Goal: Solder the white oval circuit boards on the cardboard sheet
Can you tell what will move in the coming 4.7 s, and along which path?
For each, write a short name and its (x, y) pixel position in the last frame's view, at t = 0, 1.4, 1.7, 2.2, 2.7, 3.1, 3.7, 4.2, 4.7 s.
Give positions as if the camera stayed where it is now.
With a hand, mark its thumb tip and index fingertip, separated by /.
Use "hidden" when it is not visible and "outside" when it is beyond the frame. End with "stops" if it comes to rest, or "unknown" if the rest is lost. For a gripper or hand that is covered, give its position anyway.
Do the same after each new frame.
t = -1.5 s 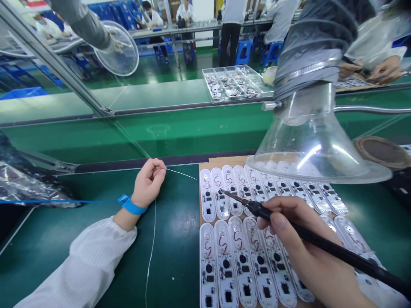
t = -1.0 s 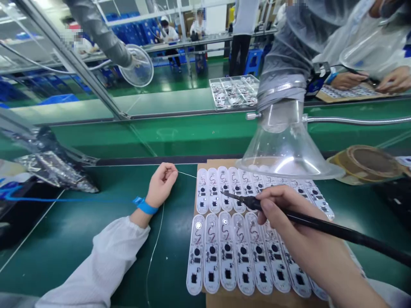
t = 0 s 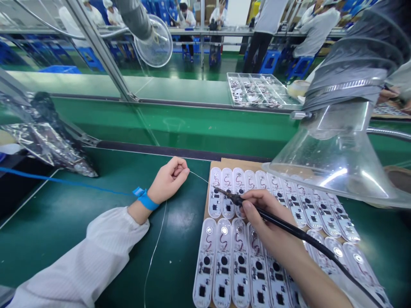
black soldering iron: (260, 212) outside (396, 251) (384, 242) (366, 226) (399, 242) outside outside outside
thin silver solder wire: (186, 170) hidden (186, 185) (193, 184) (187, 183) (293, 232) (312, 219) (302, 217) (306, 221)
cardboard sheet of white oval circuit boards: (276, 227) (276, 227) (278, 238) (277, 235) (269, 230) (288, 236) stops
right hand: (243, 201)/(242, 200) outside (376, 241)/(362, 228) (359, 234)/(353, 218) (346, 218)/(341, 203) (378, 231)/(361, 224) outside outside outside

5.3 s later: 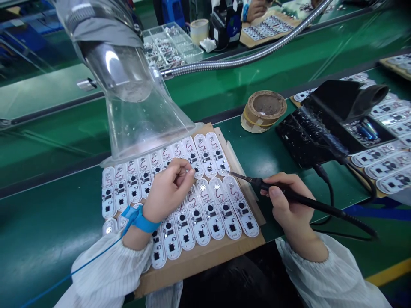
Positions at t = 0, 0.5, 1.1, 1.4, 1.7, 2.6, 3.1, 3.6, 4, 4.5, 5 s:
black soldering iron: (281, 190) (283, 190) (278, 190) (279, 190) (279, 190) (275, 189) (265, 192) (263, 191) (262, 191) (259, 193) (264, 192)
right hand: (268, 186)/(266, 183) (272, 185)/(269, 183) (266, 187)/(263, 183) (266, 187)/(263, 183) (265, 187)/(261, 183) (269, 185)/(264, 184) (254, 187)/(251, 184) (252, 187)/(249, 184) (251, 188)/(247, 183) (248, 190)/(245, 185) (252, 188)/(250, 183)

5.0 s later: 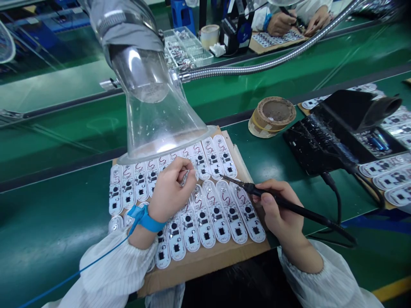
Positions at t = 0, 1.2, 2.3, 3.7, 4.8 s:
black soldering iron: (272, 198) (251, 193) (246, 194) (240, 206) (243, 199)
thin silver solder wire: (193, 170) (192, 169) (192, 171) (129, 175) (143, 174)
left hand: (191, 171)/(190, 174) (189, 171)/(189, 174) (189, 173)/(190, 175) (125, 177)/(126, 178) (140, 175)/(139, 177)
right hand: (260, 193)/(257, 188) (242, 196)/(240, 187) (237, 199)/(234, 186) (226, 199)/(232, 185) (231, 193)/(231, 190)

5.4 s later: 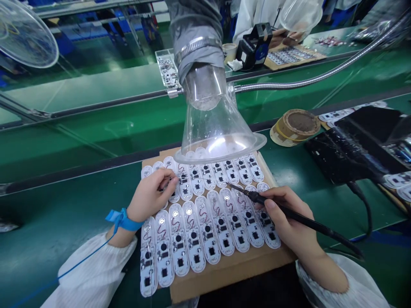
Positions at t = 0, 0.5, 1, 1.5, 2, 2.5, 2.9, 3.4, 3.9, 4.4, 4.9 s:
black soldering iron: (277, 206) (277, 208) (273, 208) (271, 208) (280, 212) (264, 212) (262, 211) (260, 211) (260, 211) (253, 213) (255, 213)
right hand: (263, 200)/(262, 197) (263, 201)/(261, 197) (259, 202)/(258, 199) (257, 204)/(256, 199) (264, 206)/(263, 199) (251, 207)/(250, 199) (249, 205)/(247, 200) (247, 205)/(246, 200) (246, 206)/(245, 200) (241, 207)/(240, 201) (243, 208)/(242, 201)

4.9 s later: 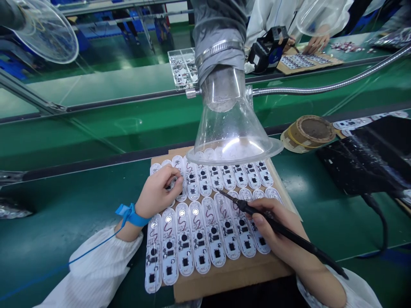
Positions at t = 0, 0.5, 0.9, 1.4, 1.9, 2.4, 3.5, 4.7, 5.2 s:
black soldering iron: (265, 219) (263, 226) (257, 223) (253, 221) (253, 221) (251, 221) (249, 225) (241, 224) (241, 224)
thin silver solder wire: (182, 177) (177, 176) (178, 176) (179, 177) (179, 178) (180, 178) (166, 184) (172, 186) (172, 187)
left hand: (180, 177)/(178, 182) (175, 176)/(174, 181) (175, 176)/(175, 181) (176, 177)/(176, 182) (176, 178)/(176, 183) (177, 178)/(176, 184) (164, 185)/(164, 186) (170, 186)/(169, 190) (170, 187)/(169, 191)
right hand: (252, 213)/(250, 206) (249, 217)/(246, 210) (245, 212)/(242, 210) (242, 213)/(240, 209) (240, 213)/(239, 208) (238, 215)/(237, 208) (237, 217)/(233, 211) (229, 213)/(226, 211) (227, 215)/(225, 211)

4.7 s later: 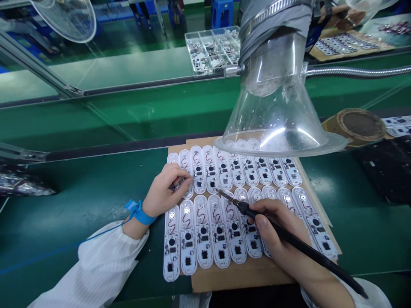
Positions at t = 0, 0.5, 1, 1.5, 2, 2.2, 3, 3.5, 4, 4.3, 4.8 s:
black soldering iron: (271, 226) (270, 225) (265, 226) (276, 235) (258, 222) (259, 223) (251, 223) (254, 222) (247, 222) (247, 222) (254, 231)
thin silver solder wire: (191, 178) (192, 179) (192, 180) (171, 171) (176, 181) (178, 181) (181, 184) (181, 183) (181, 184) (181, 184) (164, 177)
left hand: (190, 178)/(189, 182) (189, 179)/(189, 183) (190, 180)/(190, 184) (169, 173)/(172, 175) (173, 182)/(173, 184) (176, 181)/(176, 183) (181, 185)/(180, 187) (180, 185)/(179, 188) (180, 185)/(180, 188) (181, 185)/(179, 189) (161, 178)/(167, 179)
right hand: (256, 212)/(253, 209) (253, 214)/(250, 209) (249, 218)/(247, 211) (263, 227)/(260, 218) (243, 211)/(240, 206) (243, 211)/(240, 208) (237, 211)/(235, 209) (238, 211)/(236, 207) (233, 213)/(231, 209) (232, 214)/(230, 208) (241, 224)/(239, 214)

